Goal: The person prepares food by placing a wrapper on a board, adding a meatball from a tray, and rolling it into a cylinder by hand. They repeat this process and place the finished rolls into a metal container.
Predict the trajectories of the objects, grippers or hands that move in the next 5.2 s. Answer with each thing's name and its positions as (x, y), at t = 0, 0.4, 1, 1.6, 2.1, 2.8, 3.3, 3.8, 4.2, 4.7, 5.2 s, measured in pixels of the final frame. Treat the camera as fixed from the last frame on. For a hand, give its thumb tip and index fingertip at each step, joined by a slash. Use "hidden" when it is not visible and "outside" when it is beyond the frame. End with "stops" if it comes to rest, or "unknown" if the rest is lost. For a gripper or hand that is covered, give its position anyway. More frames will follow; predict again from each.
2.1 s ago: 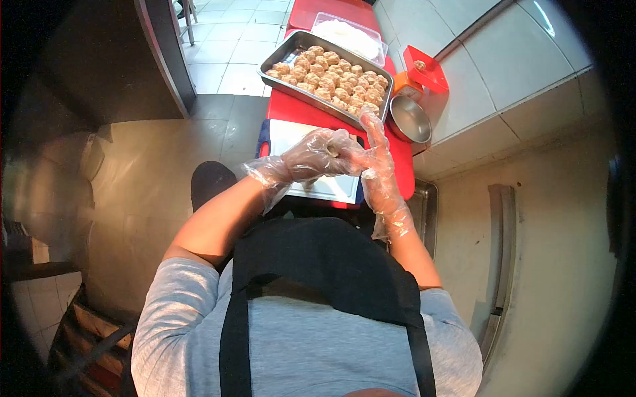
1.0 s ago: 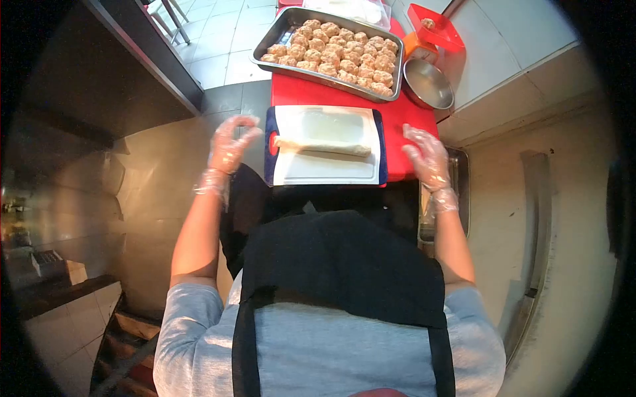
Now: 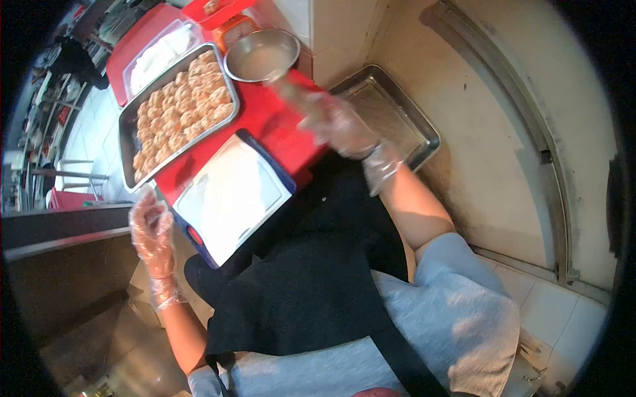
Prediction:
wrapped spring roll: (295, 95) (368, 118) (366, 125) (376, 128) stops
thin white wrapper sheet: hidden hidden hidden hidden hidden (148, 68) (120, 50) (153, 193) (191, 212) (188, 216) (206, 208)
left hand: (170, 213)/(148, 193) (246, 196)/(227, 173) (244, 197)/(227, 173) (260, 220)/(236, 183) (229, 208)/(214, 179) (219, 199)/(202, 175) (215, 198)/(200, 177) (178, 196)/(145, 191) (192, 215)/(183, 197) (155, 222)/(170, 196) (217, 229)/(178, 193)
right hand: (302, 124)/(292, 103) (370, 125)/(373, 119) (376, 131)/(374, 125) (371, 129)/(375, 122) (191, 68)/(182, 67) (156, 76)/(162, 63) (108, 34)/(114, 30) (143, 176)/(141, 173) (186, 195)/(184, 196) (177, 230)/(170, 206) (196, 190)/(193, 185)

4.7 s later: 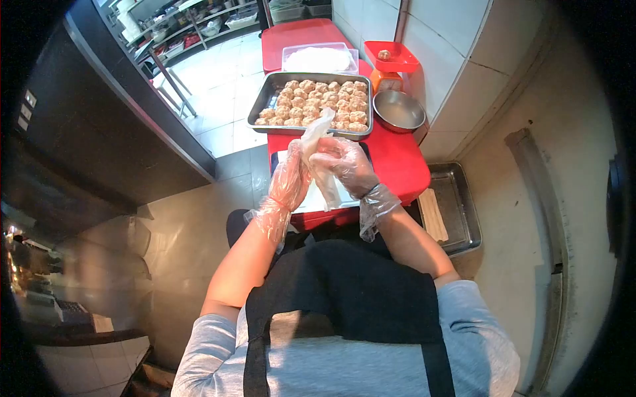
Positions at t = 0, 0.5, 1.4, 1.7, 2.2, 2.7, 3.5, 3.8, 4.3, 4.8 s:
thin white wrapper sheet: (320, 159) (327, 167) (306, 152) (322, 172) (328, 192) (321, 190) (321, 195) (321, 193) (324, 190) (337, 165)
left hand: (293, 145)/(311, 141) (333, 181)/(318, 144) (284, 149)/(301, 139) (306, 163)/(316, 150) (315, 173)/(323, 163) (313, 163)/(325, 159) (321, 170)/(319, 155) (324, 180)/(321, 164) (317, 177)/(312, 168) (313, 165)/(305, 147)
right hand: (316, 157)/(314, 144) (327, 153)/(325, 150) (310, 174)/(308, 164) (311, 177)/(311, 175) (320, 174)/(318, 170) (314, 166)/(315, 159) (319, 165)/(320, 153) (318, 165)/(321, 158) (324, 162)/(330, 153) (339, 149)/(342, 138)

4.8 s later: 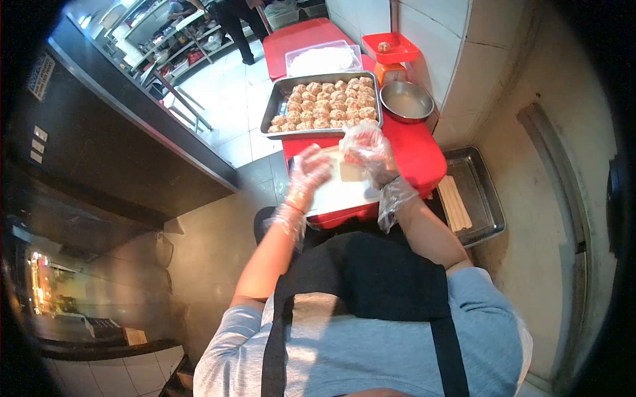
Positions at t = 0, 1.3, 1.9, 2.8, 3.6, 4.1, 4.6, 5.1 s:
thin white wrapper sheet: (350, 164) (339, 181) (325, 164) (338, 174) (367, 188) (352, 187) (340, 143) (333, 166)
left hand: (326, 166)/(317, 149) (322, 177)/(303, 157) (310, 152)/(306, 141) (324, 172)/(322, 166) (330, 178)/(327, 158) (333, 166)/(328, 160) (321, 150)/(311, 130) (315, 145)/(314, 139)
right hand: (349, 147)/(351, 137) (347, 168)/(348, 162) (357, 145)/(354, 142) (343, 153)/(347, 152) (344, 160)/(341, 150) (347, 168)/(350, 156) (345, 134)/(344, 128) (345, 131)/(345, 132)

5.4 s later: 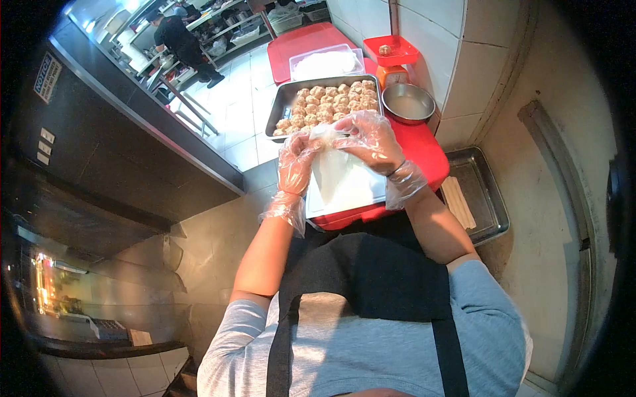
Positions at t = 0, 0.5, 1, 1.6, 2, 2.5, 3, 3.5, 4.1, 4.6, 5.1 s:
thin white wrapper sheet: (332, 169) (328, 183) (330, 185) (324, 190) (324, 195) (328, 192) (328, 192) (330, 193) (329, 190) (324, 184) (324, 185)
left hand: (319, 146)/(318, 141) (317, 150)/(314, 145) (319, 155)/(316, 152) (320, 154)/(315, 155) (328, 162)/(319, 163) (324, 168)/(317, 165) (325, 166)/(321, 161) (326, 171)/(324, 163) (322, 170)/(319, 162) (310, 156)/(307, 150) (313, 157)/(314, 153)
right hand: (339, 142)/(343, 130) (329, 159)/(332, 153) (338, 156)/(338, 147) (331, 164)/(337, 160) (330, 177)/(330, 161) (334, 171)/(337, 163) (335, 169)/(339, 162) (339, 171)/(338, 161) (338, 168)/(342, 162) (333, 155)/(331, 146) (331, 163)/(334, 155)

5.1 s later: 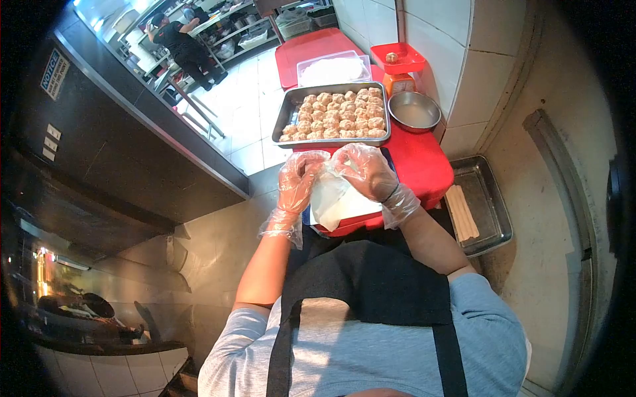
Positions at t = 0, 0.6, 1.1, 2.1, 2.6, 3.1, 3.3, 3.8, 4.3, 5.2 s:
thin white wrapper sheet: (329, 194) (355, 186) (341, 174) (339, 181) (340, 180) (336, 176) (335, 170) (341, 161) (325, 178) (336, 156)
left hand: (319, 166)/(320, 161) (344, 167)/(340, 151) (326, 158)/(329, 152) (321, 156)/(317, 151) (333, 163)/(320, 152) (334, 170)/(326, 165) (319, 161)/(317, 160) (311, 156)/(311, 156) (301, 155)/(301, 153) (295, 161)/(294, 157)
right hand: (336, 172)/(339, 164) (344, 177)/(336, 159) (336, 165)/(337, 149) (353, 154)/(351, 150) (341, 166)/(340, 159) (338, 165)/(336, 159) (348, 160)/(347, 157) (361, 162)/(358, 144) (359, 166)/(361, 151) (366, 143)/(366, 137)

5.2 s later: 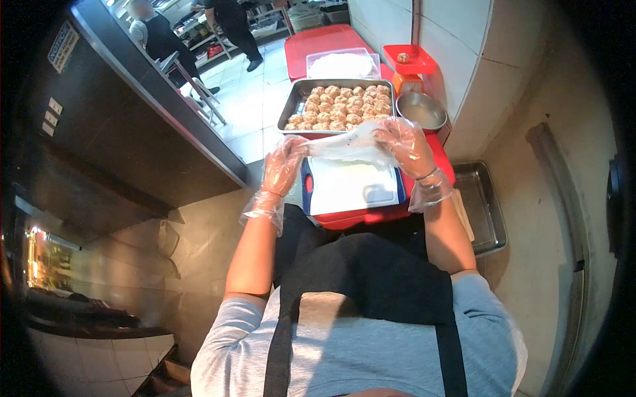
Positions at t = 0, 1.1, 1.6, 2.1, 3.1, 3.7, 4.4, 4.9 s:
thin white wrapper sheet: (345, 146) (349, 181) (349, 180) (354, 183) stops
meatball: (314, 98) (314, 98) (314, 98) (314, 98) hidden (309, 97) (337, 87) (360, 181)
left hand: (304, 147)/(302, 143) (315, 161)/(321, 156) (317, 160)/(326, 145) (320, 167)/(321, 154) (315, 171)/(316, 158) (315, 174)/(317, 160) (313, 172)/(320, 163) (321, 177)/(322, 159)
right hand: (378, 135)/(377, 129) (385, 170)/(380, 155) (377, 153)/(375, 151) (396, 151)/(391, 139) (315, 99)/(302, 96) (313, 96)/(304, 94) (340, 72)/(330, 75) (354, 183)/(349, 174)

